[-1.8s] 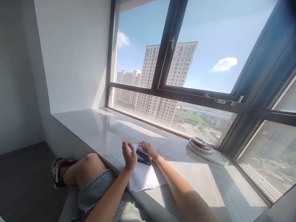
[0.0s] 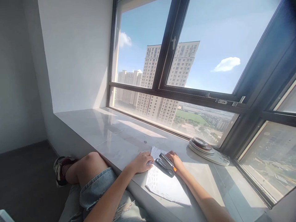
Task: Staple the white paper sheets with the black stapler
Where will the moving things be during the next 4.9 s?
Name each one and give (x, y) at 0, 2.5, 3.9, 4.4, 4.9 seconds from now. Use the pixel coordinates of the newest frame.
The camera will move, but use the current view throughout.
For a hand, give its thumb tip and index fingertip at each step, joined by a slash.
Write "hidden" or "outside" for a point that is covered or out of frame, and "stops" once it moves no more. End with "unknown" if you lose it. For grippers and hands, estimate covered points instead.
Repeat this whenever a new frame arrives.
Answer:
black stapler: (166, 165) (164, 164) (161, 160) stops
right hand: (170, 159)/(164, 157) (165, 163)/(165, 164) (161, 163)/(161, 165) unknown

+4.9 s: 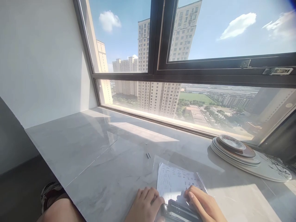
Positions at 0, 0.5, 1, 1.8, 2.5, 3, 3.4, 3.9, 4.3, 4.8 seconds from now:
black stapler: (182, 212) (183, 214) (183, 216) outside outside outside outside outside outside outside
left hand: (160, 212)/(161, 206) (160, 212)/(162, 206) (157, 214)/(164, 207) (161, 216)/(166, 206) outside/(166, 209) (161, 221)/(164, 208) (161, 215)/(165, 208) (154, 200)/(155, 189) (143, 191)/(153, 190) (141, 191)/(151, 187)
right hand: (189, 193)/(191, 208) (189, 192)/(191, 208) (188, 191)/(188, 207) (187, 192)/(188, 204) (188, 194)/(188, 204) outside/(185, 212) outside/(187, 218) (195, 213)/(187, 203) (195, 216)/(179, 208) (193, 218)/(176, 211)

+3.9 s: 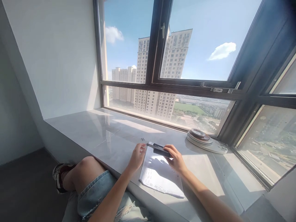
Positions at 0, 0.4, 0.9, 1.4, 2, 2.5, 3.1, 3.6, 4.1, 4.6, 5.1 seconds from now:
black stapler: (160, 150) (157, 153) (156, 155) (156, 155) (160, 151) stops
dark gray staple strip: hidden hidden hidden (142, 157) (143, 156) (144, 157) (148, 158) (149, 159) (152, 159) (163, 146) (183, 149)
left hand: (146, 148)/(147, 146) (140, 149)/(145, 149) (139, 150)/(144, 150) (139, 150)/(144, 150) (143, 158)/(146, 149) (146, 159)/(147, 151) (152, 161)/(154, 155) (153, 161)/(155, 158) (153, 161)/(155, 159) (151, 158)/(152, 156) (151, 159)/(151, 160)
right hand: (165, 153)/(162, 150) (166, 156)/(158, 152) (165, 158)/(157, 154) (166, 158)/(157, 154) (163, 155)/(166, 156) (161, 154)/(161, 150) (156, 167)/(149, 161) (157, 165)/(150, 162) (158, 163)/(154, 162) (169, 150)/(166, 150) (186, 151)/(184, 153)

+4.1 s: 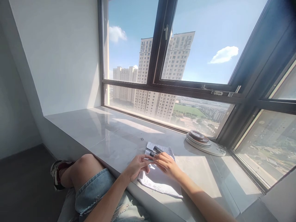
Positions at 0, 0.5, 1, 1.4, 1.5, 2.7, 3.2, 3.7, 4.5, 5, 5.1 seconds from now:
silver staple strip: (142, 139) (142, 139) (142, 139) (142, 139) (142, 139) hidden (140, 142) (143, 139) (149, 145) (150, 148) (150, 149)
dark gray staple strip: (150, 160) (162, 147) (181, 150) hidden hidden (183, 151) stops
left hand: (151, 161)/(153, 159) (150, 158)/(151, 157) (150, 160)/(150, 160) (140, 141)/(143, 142) (138, 139)/(142, 138) (142, 145)/(145, 140) (138, 142)/(142, 144) (142, 139)/(144, 140) (148, 146)/(150, 145) (148, 148)/(150, 149) (148, 148)/(150, 149)
right hand: (156, 164)/(152, 162) (167, 151)/(164, 150) (185, 153)/(183, 154) (181, 150)/(180, 151) (177, 150)/(176, 151) (170, 153)/(168, 153) (170, 153)/(168, 153) (170, 151)/(169, 151) (161, 158)/(159, 153) stops

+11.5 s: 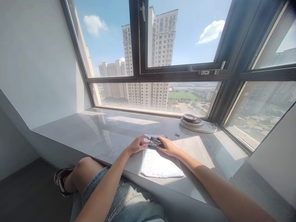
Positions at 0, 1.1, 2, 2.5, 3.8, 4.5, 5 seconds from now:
black stapler: (156, 142) (172, 143) (158, 144) (158, 144) (176, 149) stops
white paper sheets: (160, 159) (176, 160) (163, 162) (163, 162) (182, 165) (182, 165) (161, 161)
left hand: (149, 146)/(150, 141) (143, 143)/(145, 143) (148, 151)/(147, 153) (149, 150)/(150, 152) (147, 149)/(152, 146) (147, 149)/(151, 147) (125, 140)/(127, 139)
right hand: (158, 146)/(156, 143) (173, 148)/(171, 146) (158, 147)/(161, 146) (158, 147)/(157, 145) (174, 134)/(176, 137) (170, 139)/(168, 135) (150, 137)/(150, 134)

